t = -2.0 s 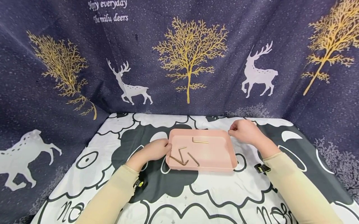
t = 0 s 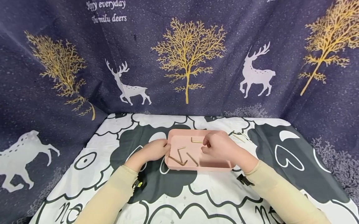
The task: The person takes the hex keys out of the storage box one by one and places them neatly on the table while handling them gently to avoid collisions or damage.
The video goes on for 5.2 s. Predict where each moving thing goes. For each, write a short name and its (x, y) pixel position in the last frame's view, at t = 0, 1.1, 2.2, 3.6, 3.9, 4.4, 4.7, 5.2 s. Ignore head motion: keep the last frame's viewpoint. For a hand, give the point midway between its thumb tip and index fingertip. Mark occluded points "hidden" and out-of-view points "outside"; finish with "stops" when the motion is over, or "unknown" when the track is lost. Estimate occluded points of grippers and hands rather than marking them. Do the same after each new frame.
brass hex key: (192, 159) (192, 159) (190, 157) (191, 157) (191, 157) (192, 156) (194, 153) (198, 149)
right hand: (204, 147) (198, 157) (194, 161) (196, 161) (197, 162) (198, 160) (200, 157) (205, 153)

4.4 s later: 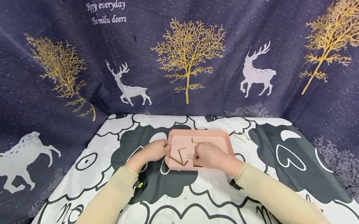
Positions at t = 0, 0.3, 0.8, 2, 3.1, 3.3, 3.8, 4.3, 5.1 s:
brass hex key: (192, 156) (194, 154) (198, 149) (223, 142) (238, 139) (239, 140) (237, 143) stops
right hand: (199, 160) (200, 157) (205, 153) (226, 145) (241, 142) (242, 143) (241, 146) (241, 148) (239, 148)

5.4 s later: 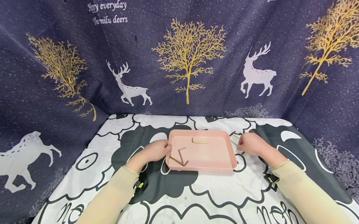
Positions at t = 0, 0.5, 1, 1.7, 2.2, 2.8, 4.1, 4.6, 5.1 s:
right hand: (239, 149) (239, 148) (236, 137) (228, 136) (221, 136) (213, 139) (204, 143) stops

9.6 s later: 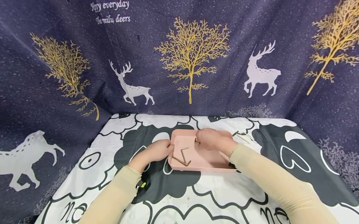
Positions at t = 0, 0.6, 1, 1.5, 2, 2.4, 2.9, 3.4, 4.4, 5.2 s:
brass hex key: (197, 142) (197, 141) (198, 140) (200, 137) (208, 132) (215, 130) (227, 129) (238, 132) (249, 140) (250, 146)
right hand: (200, 144) (201, 141) (201, 142) (204, 141) (211, 135) (218, 134) (229, 133) (241, 136) (252, 144) (254, 150)

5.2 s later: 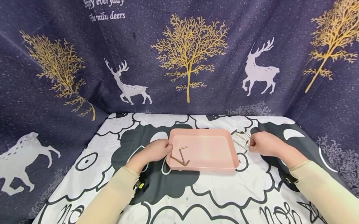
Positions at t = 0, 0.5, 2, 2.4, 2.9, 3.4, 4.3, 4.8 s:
right hand: (253, 148) (253, 150) (251, 141) (240, 134) (224, 133) (212, 138) (195, 144) (191, 146)

